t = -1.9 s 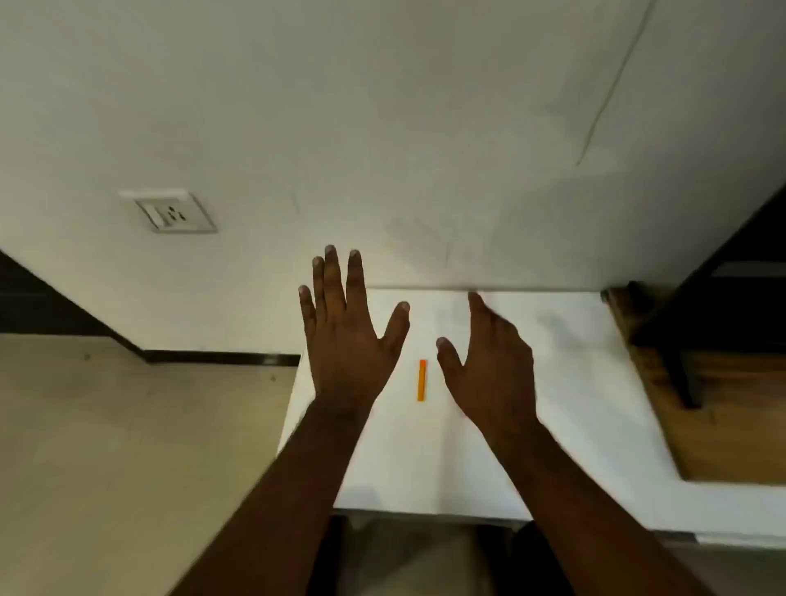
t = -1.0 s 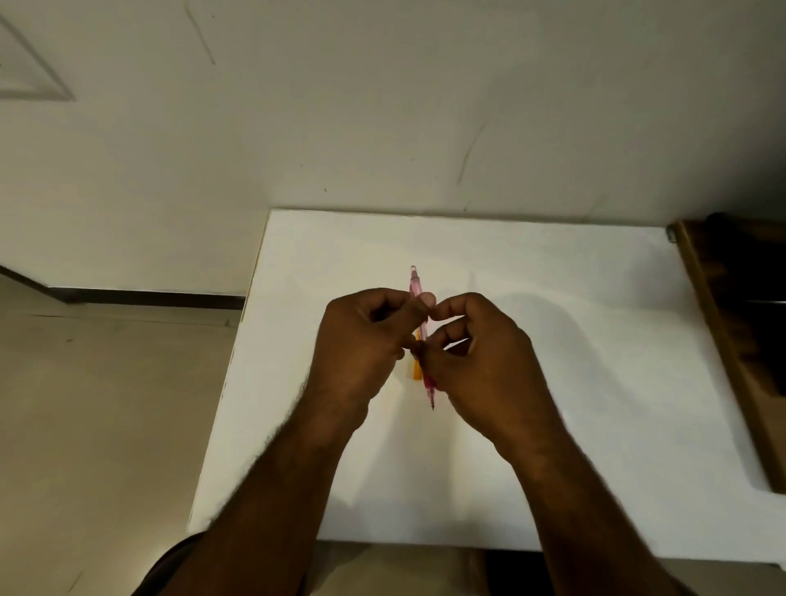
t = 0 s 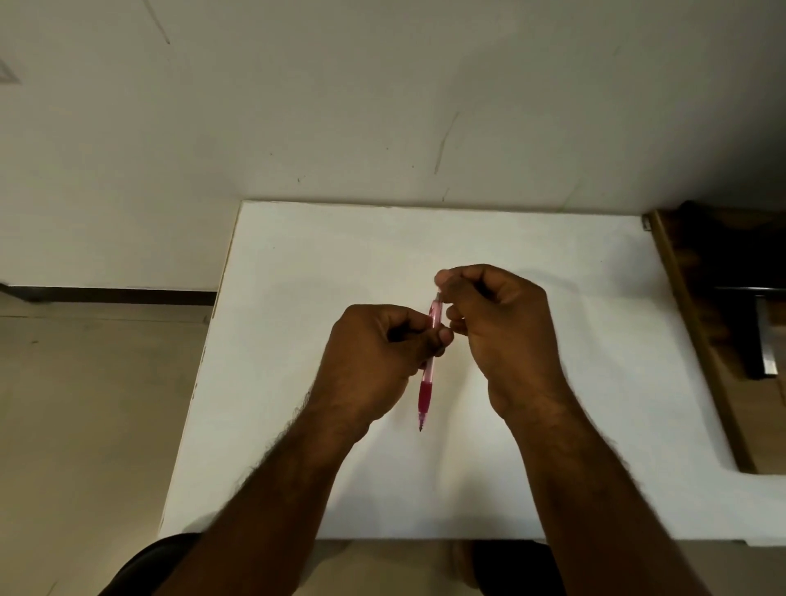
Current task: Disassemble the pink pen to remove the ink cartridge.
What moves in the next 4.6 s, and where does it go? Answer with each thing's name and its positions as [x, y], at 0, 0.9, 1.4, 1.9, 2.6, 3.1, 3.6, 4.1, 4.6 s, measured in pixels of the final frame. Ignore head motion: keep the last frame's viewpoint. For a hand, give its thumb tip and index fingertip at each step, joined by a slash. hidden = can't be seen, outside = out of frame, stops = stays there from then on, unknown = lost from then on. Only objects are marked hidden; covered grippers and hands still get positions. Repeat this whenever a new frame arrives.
pink mechanical pencil: [430, 361] [418, 364] [419, 368] [421, 379] [422, 367] [444, 367] [438, 373] stops
yellow lead refill tube: [399, 354] [399, 354] [399, 354] [399, 354] [399, 354] [399, 354] [407, 343] [379, 343] [321, 342]
small orange tube cap: [401, 317] [401, 317] [401, 317] [401, 317] [401, 317] [401, 317] [419, 321] [406, 319] [369, 360]
small translucent pink pencil cap: [440, 292] [457, 329] stops
left hand: [445, 326]/[446, 336] [439, 330]/[430, 341] [444, 332]/[431, 344] [451, 345]/[430, 354] [435, 331]/[423, 343] [415, 333]/[390, 324] [406, 353]/[394, 331] [388, 345]/[386, 328] [341, 337]/[342, 321]
right hand: [446, 273]/[441, 284] [480, 280]/[480, 293] [439, 300]/[433, 306] [484, 313]/[492, 330] [419, 377]/[430, 380] [425, 369]/[454, 368] [441, 308]/[458, 331] [417, 311]/[423, 308] [370, 352]/[380, 342]

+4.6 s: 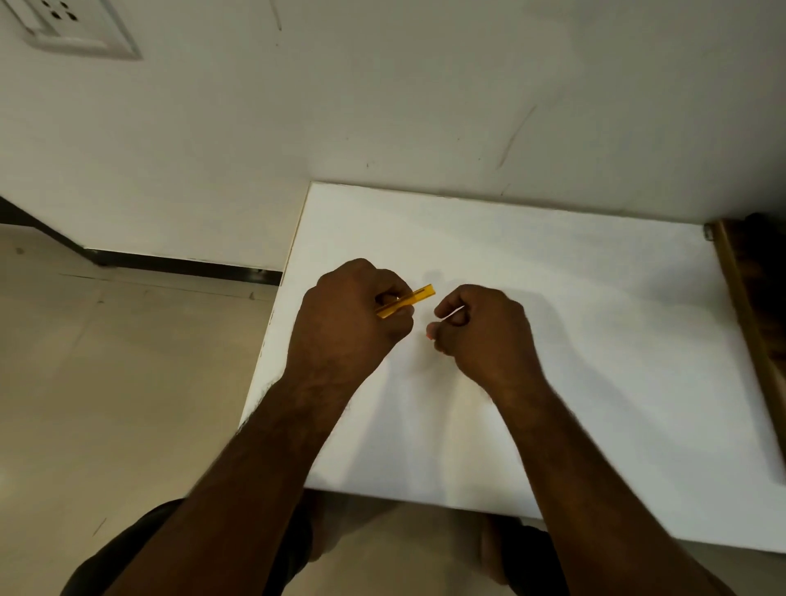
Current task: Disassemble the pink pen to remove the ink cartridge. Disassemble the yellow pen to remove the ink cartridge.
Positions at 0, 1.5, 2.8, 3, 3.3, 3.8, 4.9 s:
yellow lead refill tube: [405, 302] [431, 288] [432, 278] [430, 276] [423, 266] [419, 272] hidden
thin pencil lead: hidden hidden [468, 275] [471, 273] [515, 249] [512, 244] [493, 268]
left hand: [408, 308]/[409, 293] [438, 291]/[441, 279] [437, 283]/[437, 268] [435, 282]/[437, 266] [427, 272]/[430, 263] [423, 274]/[423, 269] [473, 301]/[450, 267]
right hand: [427, 328]/[437, 319] [497, 254]/[458, 273] [480, 268]/[472, 276] [486, 266]/[478, 273] [547, 250]/[541, 255] [542, 247]/[534, 256] [528, 258]/[519, 272]

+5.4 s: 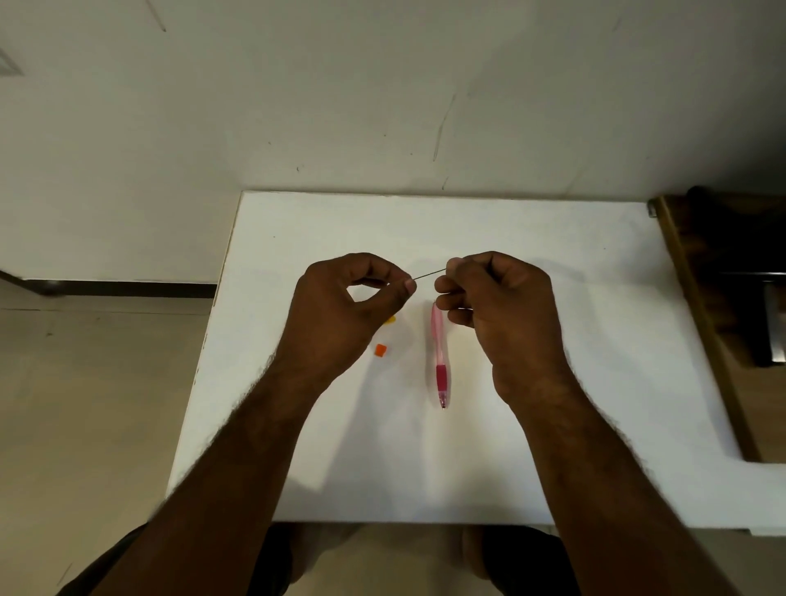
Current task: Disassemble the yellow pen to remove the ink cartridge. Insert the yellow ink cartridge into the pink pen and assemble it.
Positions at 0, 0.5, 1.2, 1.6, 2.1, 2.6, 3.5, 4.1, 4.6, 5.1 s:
pink mechanical pencil: [440, 353] [440, 353] [442, 343] [416, 292] [373, 279] [377, 274] stops
thin pencil lead: [431, 273] [441, 279] [489, 266] [481, 247] [444, 241] [450, 242] [448, 243] [438, 250] [431, 255] [433, 259]
left hand: [407, 279]/[406, 284] [430, 282]/[429, 284] [452, 344]/[421, 359] [415, 303]/[403, 293] [377, 284]/[369, 277] [380, 276]/[375, 271] [369, 269]/[371, 261] [366, 268]/[371, 259] [358, 267]/[367, 254] [359, 269]/[367, 256]
right hand: [459, 259]/[447, 276] [458, 271]/[449, 278] [515, 259]/[507, 268] [511, 242]/[498, 248] [475, 235]/[461, 243] [478, 230]/[465, 240] [478, 234]/[467, 244] [456, 244]/[449, 251] [449, 257]/[433, 257] [473, 278]/[446, 263]

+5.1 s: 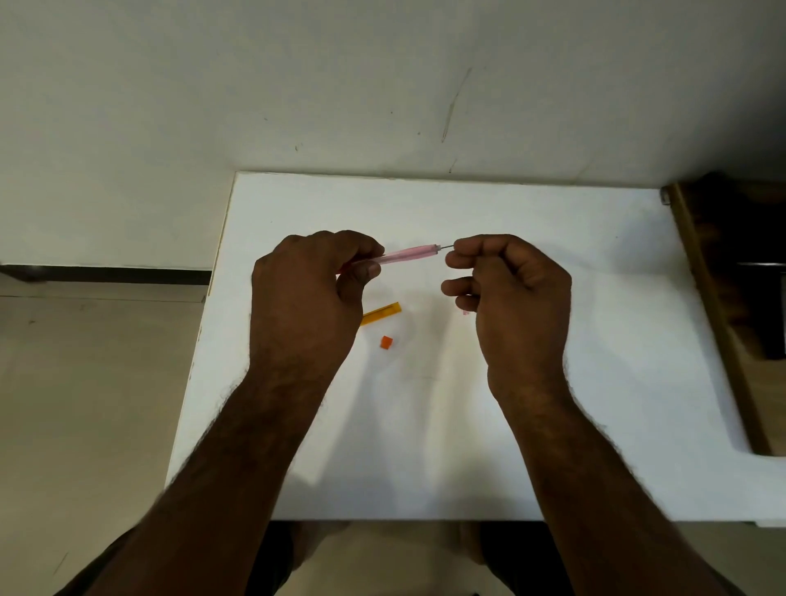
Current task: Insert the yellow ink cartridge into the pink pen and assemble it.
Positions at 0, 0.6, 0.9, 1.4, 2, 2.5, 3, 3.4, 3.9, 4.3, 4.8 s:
pink mechanical pencil: [383, 259] [382, 259] [383, 262] [387, 263] [387, 266] [383, 268] [384, 273] [388, 276] [384, 275] stops
small translucent pink pencil cap: [465, 312] [465, 312] [465, 312] [465, 312] [465, 312] hidden hidden hidden [452, 263] [448, 259] [440, 264]
tiny gray pencil eraser: [484, 310] [484, 310] [476, 291] [460, 250] [445, 259] [440, 261] [440, 267] [444, 268] [440, 266] [438, 262] hidden
left hand: [366, 257]/[375, 243] [366, 254]/[373, 243] [369, 258]/[376, 248] [370, 259]/[380, 251] [368, 260]/[380, 253] [368, 261]/[378, 257] [368, 266]/[379, 262] [371, 269]/[381, 267] [369, 269]/[379, 264] stops
right hand: [487, 268]/[459, 251] [498, 296]/[492, 290] [483, 304]/[485, 302] [465, 258]/[467, 247] [454, 265]/[451, 256] [450, 268]/[447, 259] [445, 277]/[444, 263] [459, 299]/[458, 285] [458, 267]/[456, 254] [457, 264]/[457, 251] [448, 271]/[445, 254]

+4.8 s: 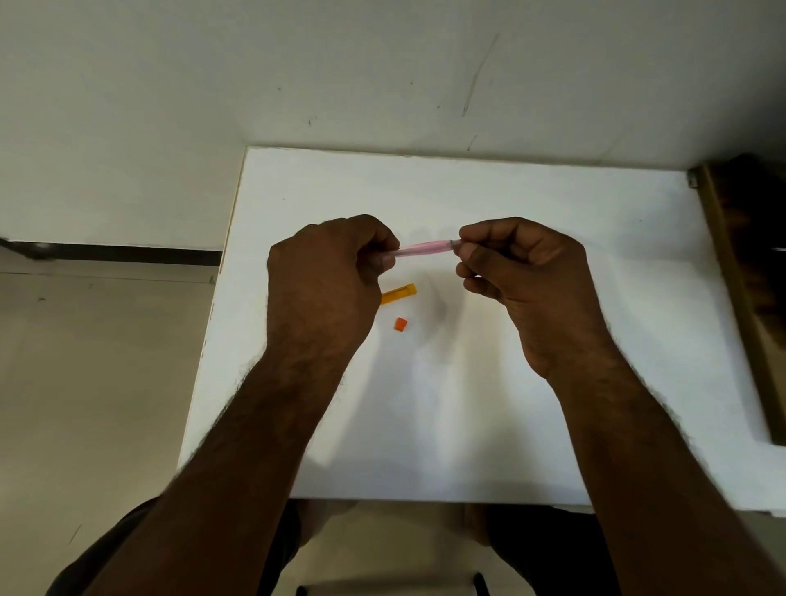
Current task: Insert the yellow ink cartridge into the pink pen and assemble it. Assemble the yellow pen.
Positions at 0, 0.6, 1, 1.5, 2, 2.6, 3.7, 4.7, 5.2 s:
pink mechanical pencil: [399, 252] [414, 249] [437, 255] [466, 298] [472, 312] stops
yellow lead refill tube: [393, 295] [393, 295] [393, 295] [393, 295] [393, 295] [393, 297] [425, 263] [414, 269] [407, 281]
small orange tube cap: [400, 324] [400, 324] [400, 324] [400, 324] [400, 324] hidden [461, 241] [429, 252] [411, 263]
small translucent pink pencil cap: [461, 243] [471, 220] [469, 193] [461, 241] [463, 249] stops
left hand: [384, 245]/[392, 242] [398, 249]/[407, 245] [415, 260]/[427, 259] [383, 254]/[387, 254] [376, 255]/[380, 255] [381, 278]/[376, 263] [437, 260]/[425, 253] [422, 269]/[404, 270] [412, 280]/[399, 291]
right hand: [468, 251]/[467, 233] [467, 246]/[474, 215] [444, 256]/[437, 253] [465, 283]/[469, 277] [446, 275]/[459, 265] [407, 310]/[408, 308] [472, 242]/[473, 233] [448, 267]/[445, 239] [389, 333]/[410, 244]

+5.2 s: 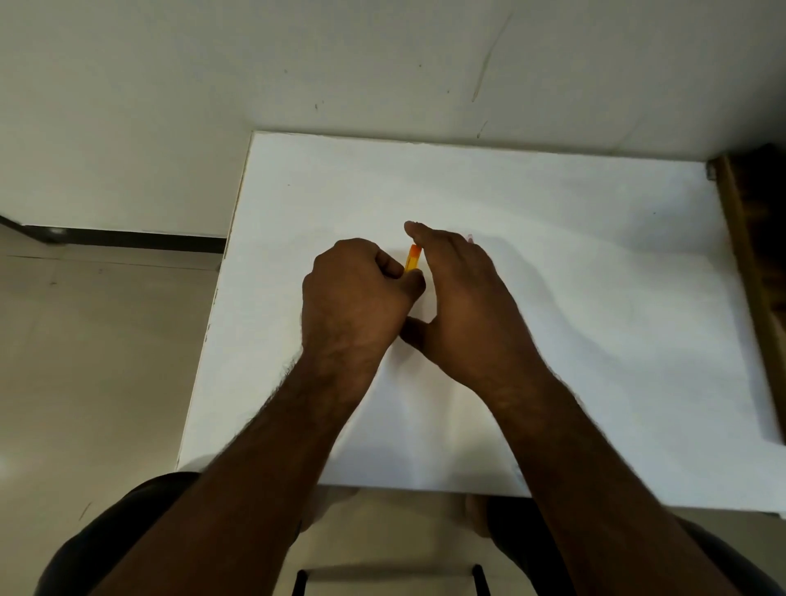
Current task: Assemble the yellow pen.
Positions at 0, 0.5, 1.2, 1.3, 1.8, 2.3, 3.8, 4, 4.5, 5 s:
pink mechanical pencil: [469, 238] [469, 238] [469, 238] [469, 238] [476, 259] [554, 241] [511, 237] [508, 238] [524, 239] [526, 239]
yellow lead refill tube: [410, 267] [399, 279] [400, 296] stops
small orange tube cap: [415, 249] [402, 263] stops
small translucent pink pencil cap: [469, 237] [469, 237] [469, 237] [469, 237] [516, 201] [640, 204] [588, 205] [584, 206] [602, 210] [602, 213]
left hand: [416, 268]/[403, 279] [407, 282]/[385, 291] [416, 284]/[375, 291] [416, 284]/[373, 289] [411, 241]/[389, 268] [402, 218]/[399, 236] [417, 213]/[418, 224] [418, 212]/[419, 222] [408, 215]/[407, 226] [403, 215]/[403, 227]
right hand: [391, 321]/[415, 230] [383, 326]/[411, 231] [435, 294]/[475, 238] [443, 293]/[480, 245] [477, 252]/[473, 231] [670, 188]/[594, 226] [583, 194]/[546, 225] [580, 193]/[549, 226] [596, 195]/[570, 227] [598, 199]/[572, 226]

